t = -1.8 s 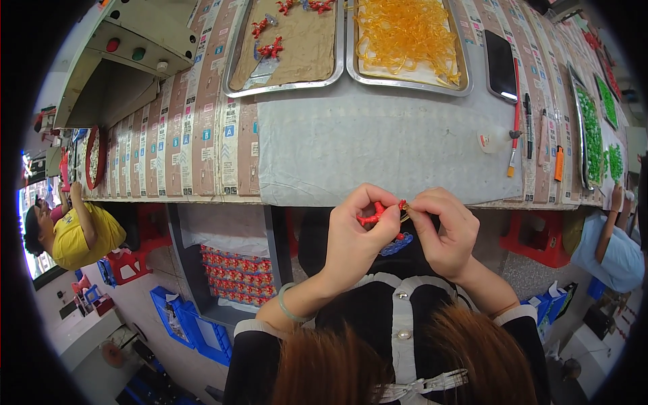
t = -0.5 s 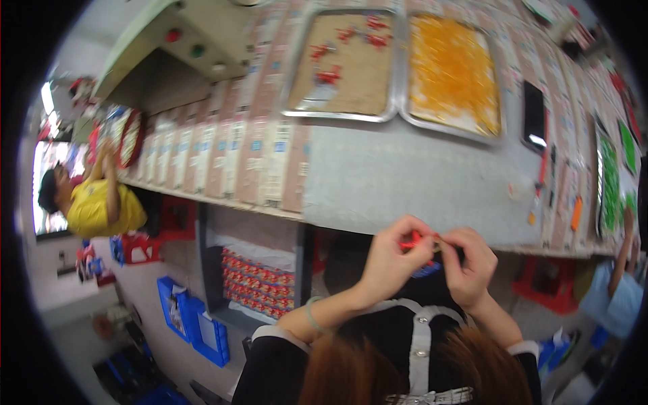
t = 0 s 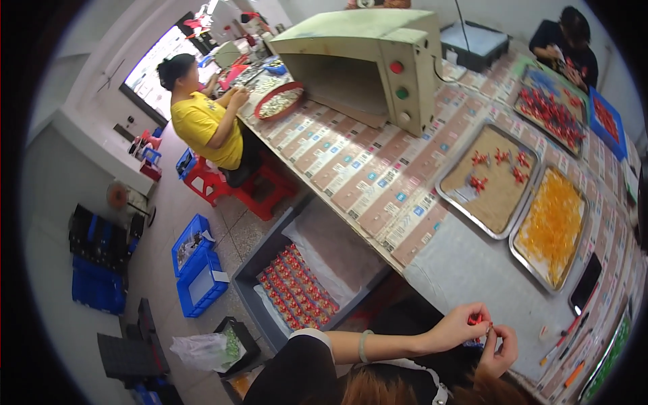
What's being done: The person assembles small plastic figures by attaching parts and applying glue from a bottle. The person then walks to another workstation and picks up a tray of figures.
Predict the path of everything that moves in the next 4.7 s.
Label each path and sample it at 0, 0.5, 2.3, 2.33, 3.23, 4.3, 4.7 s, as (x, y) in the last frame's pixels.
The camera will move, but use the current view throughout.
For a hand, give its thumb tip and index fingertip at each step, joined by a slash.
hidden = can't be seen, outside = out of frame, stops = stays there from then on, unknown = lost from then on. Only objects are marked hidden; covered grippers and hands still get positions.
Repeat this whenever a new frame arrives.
red figure with yellow ring and blue base: (477, 325) (470, 327) (449, 337) (448, 335) (444, 306) (323, 247) (335, 216)
left hand: (490, 325)/(488, 325) (484, 329)/(481, 330) (441, 337)/(450, 326) (441, 334)/(451, 320) (441, 289)/(444, 293) (328, 256)/(323, 244) (337, 220)/(329, 214)
right hand: (493, 333)/(495, 332) (489, 335)/(489, 337) (450, 350)/(467, 333) (449, 347)/(464, 329) (452, 318)/(451, 314) (393, 311)/(392, 304) (406, 315)/(405, 310)

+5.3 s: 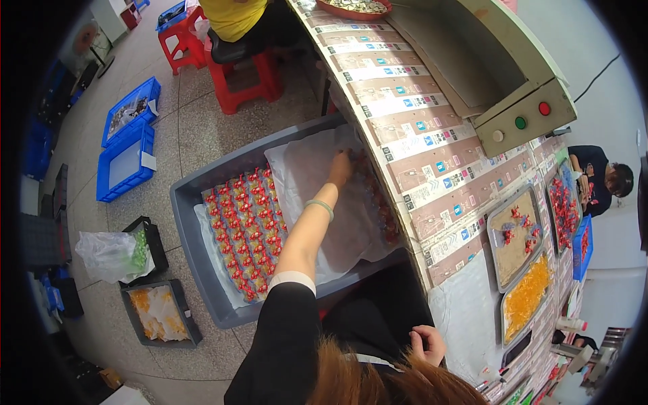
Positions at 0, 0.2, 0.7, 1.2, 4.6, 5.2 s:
left hand: (357, 162)/(351, 149) (351, 162)/(351, 153) (388, 212)/(385, 196) (469, 349)/(477, 346) unknown
right hand: (415, 334)/(418, 331) (412, 335)/(416, 332) (414, 336)/(416, 333) (429, 380)/(431, 375) unknown

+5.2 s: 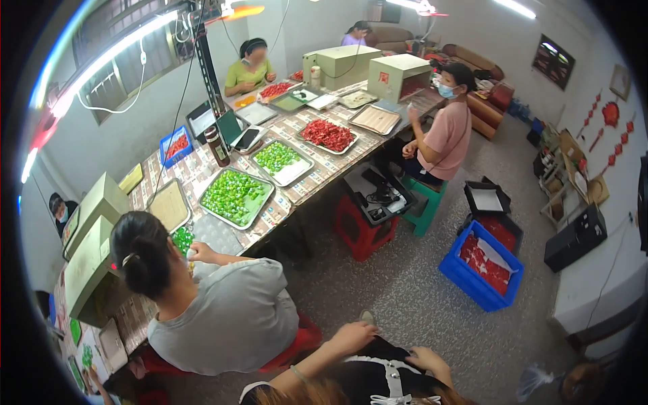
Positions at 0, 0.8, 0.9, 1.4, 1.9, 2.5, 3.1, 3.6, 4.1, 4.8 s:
small red plastic figure: hidden hidden hidden hidden hidden (312, 115) (301, 103) (303, 104) (310, 122) (332, 121)
left hand: (375, 340)/(376, 333) (336, 198)/(334, 196) (331, 187)/(329, 185) (306, 170)/(303, 170) (302, 162)/(299, 163) (303, 127)/(304, 128) (298, 105)/(299, 106) (299, 105)/(300, 107) (307, 124)/(307, 126) (301, 133)/(303, 136)
right hand: (408, 360)/(411, 353) (366, 207)/(365, 204) (364, 191)/(363, 188) (330, 130)/(330, 126) (326, 132)/(326, 129) (317, 113)/(315, 113) (307, 101)/(306, 101) (309, 102)/(308, 102) (314, 121)/(313, 120) (333, 117)/(331, 119)

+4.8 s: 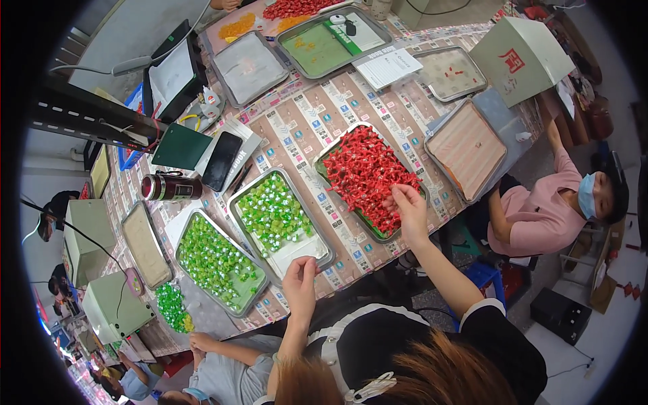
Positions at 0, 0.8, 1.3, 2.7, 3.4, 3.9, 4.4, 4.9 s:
left hand: (312, 261)/(315, 260) (319, 260)/(321, 260) (315, 257)/(318, 257) (350, 278)/(348, 271) (342, 283)/(340, 276) stops
right hand: (396, 190)/(391, 188) (435, 206)/(439, 204) (417, 209)/(416, 209) (415, 219)/(422, 214) (353, 106)/(346, 95) (370, 249)/(366, 248) (394, 218)/(396, 212) (394, 215)/(394, 211)

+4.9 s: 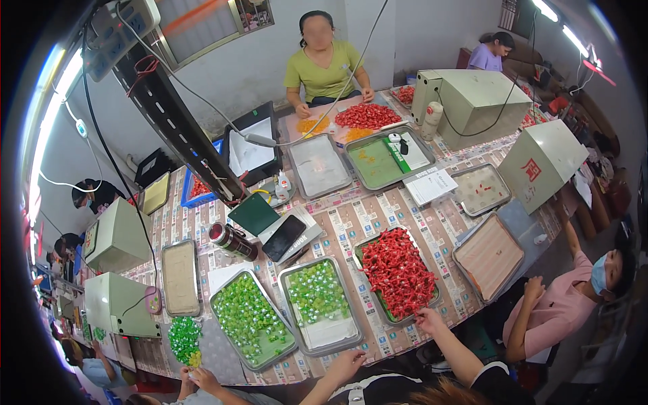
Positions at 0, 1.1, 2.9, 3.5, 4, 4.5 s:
metal tray heaped with red figures: (397, 273) (397, 273) (401, 278) (389, 305) (366, 304) hidden
right hand: (419, 312)/(420, 309) (426, 307)/(422, 299) (431, 316)/(428, 301) (446, 314)/(436, 305) (424, 286)/(411, 280) (421, 211)/(424, 207)

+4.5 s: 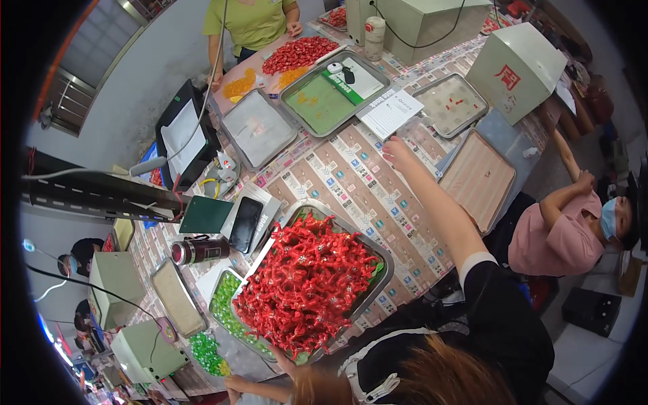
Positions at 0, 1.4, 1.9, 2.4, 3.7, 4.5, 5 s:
metal tray heaped with red figures: hidden hidden (306, 282) (294, 299) (314, 336) (354, 341) (358, 380)
right hand: (383, 144)/(386, 138) (371, 114)/(372, 102) (383, 120)/(384, 118) (422, 198)/(417, 190) (383, 325)/(368, 316) (419, 338)/(405, 326) (422, 371)/(405, 364)

